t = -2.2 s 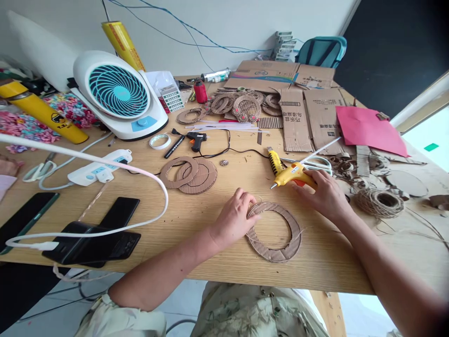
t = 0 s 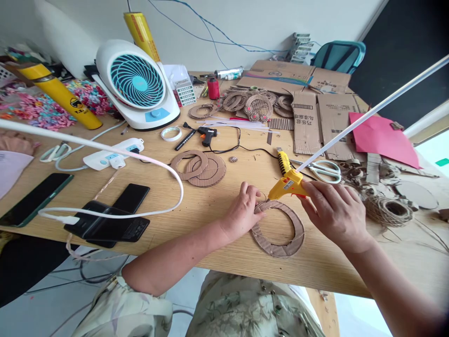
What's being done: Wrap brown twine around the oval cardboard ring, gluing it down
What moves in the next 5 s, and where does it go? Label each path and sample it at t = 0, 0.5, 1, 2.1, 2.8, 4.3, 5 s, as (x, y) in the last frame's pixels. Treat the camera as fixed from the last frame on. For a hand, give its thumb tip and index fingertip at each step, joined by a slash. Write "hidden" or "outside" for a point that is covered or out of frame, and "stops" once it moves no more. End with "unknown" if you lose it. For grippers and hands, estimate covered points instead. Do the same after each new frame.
yellow hot glue gun: (290, 183) (291, 184) (293, 184) (295, 184) (303, 183) (296, 170) (296, 170)
left hand: (261, 215)/(261, 200) (261, 215)/(261, 200) (261, 215)/(261, 200) (262, 215)/(261, 200) (262, 214)/(261, 200) (263, 208)/(269, 209) (262, 211)/(272, 204)
right hand: (303, 196)/(303, 183) (305, 196)/(303, 181) (306, 196)/(306, 182) (309, 196)/(309, 183) (318, 194)/(314, 178) (293, 209)/(287, 210) (292, 208)/(285, 209)

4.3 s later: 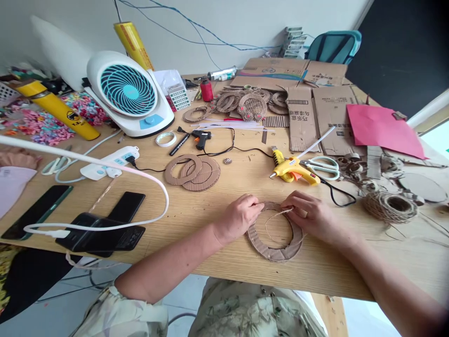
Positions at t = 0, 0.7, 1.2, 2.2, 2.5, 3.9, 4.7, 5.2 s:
oval cardboard ring: (275, 231) (275, 231) (275, 232) (275, 232) (275, 232) (275, 233) (266, 227) (271, 233)
strand of brown twine: (281, 213) (281, 212) (283, 213) (279, 213) (280, 213) (278, 214) (282, 218) (278, 242)
left hand: (259, 210)/(265, 210) (257, 213)/(268, 205) (257, 212)/(270, 204) (256, 209)/(270, 205) (256, 209)/(269, 205) (257, 210)/(272, 203) (261, 210)/(260, 194) (270, 214)/(268, 201)
right hand: (289, 209)/(283, 211) (288, 209)/(281, 210) (288, 212)/(283, 213) (284, 214)/(280, 215) (285, 214)/(280, 216) (284, 214)/(280, 215) (293, 209)/(287, 210) (280, 210)/(269, 206)

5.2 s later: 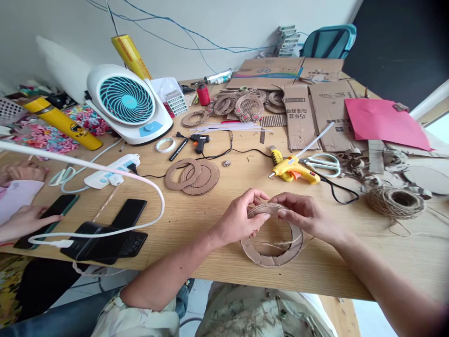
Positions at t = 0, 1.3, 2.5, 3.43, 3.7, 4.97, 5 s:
oval cardboard ring: (272, 234) (271, 243) (273, 233) (275, 235) stops
strand of brown twine: (279, 243) (279, 254) (283, 242) stops
left hand: (270, 215)/(268, 202) (268, 209)/(261, 213) (262, 195)/(257, 205) (261, 203)/(253, 210) (262, 200)/(255, 209) (263, 206)/(256, 212) (263, 205)/(256, 212)
right hand: (279, 211)/(269, 207) (271, 217)/(267, 218) (275, 213)/(269, 207) stops

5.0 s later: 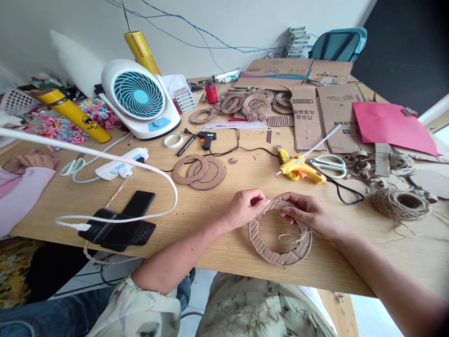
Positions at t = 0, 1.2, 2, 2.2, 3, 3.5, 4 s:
oval cardboard ring: (280, 232) (272, 221) stops
strand of brown twine: (289, 237) (321, 221) (363, 213) (273, 194) (299, 217) (310, 218) (314, 220)
left hand: (269, 201)/(261, 208) (259, 189)/(263, 183) (268, 187)/(267, 197) (254, 180)/(253, 190) (245, 181)/(243, 189) (249, 191)/(246, 197) (251, 196)/(251, 203)
right hand: (282, 209)/(274, 206) (387, 222)/(374, 219) unknown

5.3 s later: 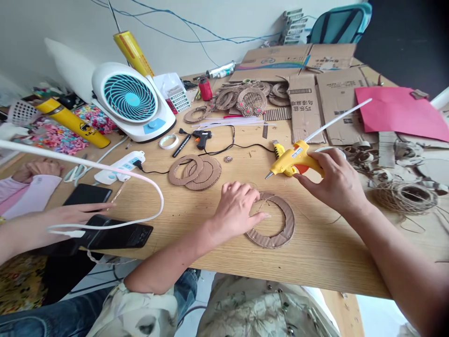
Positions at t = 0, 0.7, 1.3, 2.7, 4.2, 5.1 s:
yellow hot glue gun: (293, 159) (300, 158) (289, 164) (268, 174) (261, 178) (263, 178)
oval cardboard ring: (269, 221) (267, 220) (267, 220) (260, 222) stops
strand of brown twine: (330, 223) (283, 268) (281, 267) stops
left hand: (267, 216)/(256, 204) (247, 186)/(255, 182) (246, 191)/(248, 194) (253, 202)/(250, 196) stops
right hand: (295, 175)/(303, 155) (300, 173)/(309, 154) (292, 181)/(298, 160) (286, 185)/(288, 169) (289, 185)/(285, 171) (290, 186)/(286, 173)

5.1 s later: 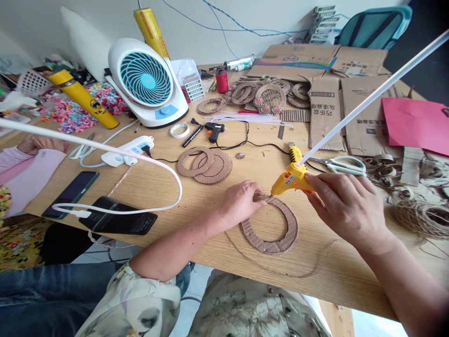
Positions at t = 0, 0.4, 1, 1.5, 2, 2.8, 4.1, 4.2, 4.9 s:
yellow hot glue gun: (294, 179) (295, 179) (294, 179) (293, 178) (295, 179) (302, 179) (304, 167) stops
left hand: (263, 203)/(260, 196) (263, 203)/(260, 196) (263, 202)/(260, 197) (264, 203)/(259, 197) (263, 202)/(259, 197) (264, 202)/(260, 197) (261, 196)/(269, 200) (259, 195)/(262, 196) (261, 202)/(265, 200)
right hand: (307, 191)/(307, 176) (310, 190)/(308, 174) (307, 190)/(307, 176) (307, 189)/(307, 175) (309, 191)/(308, 177) (318, 188)/(316, 172) (283, 204)/(276, 204) (285, 200)/(282, 199) (289, 200)/(284, 200)

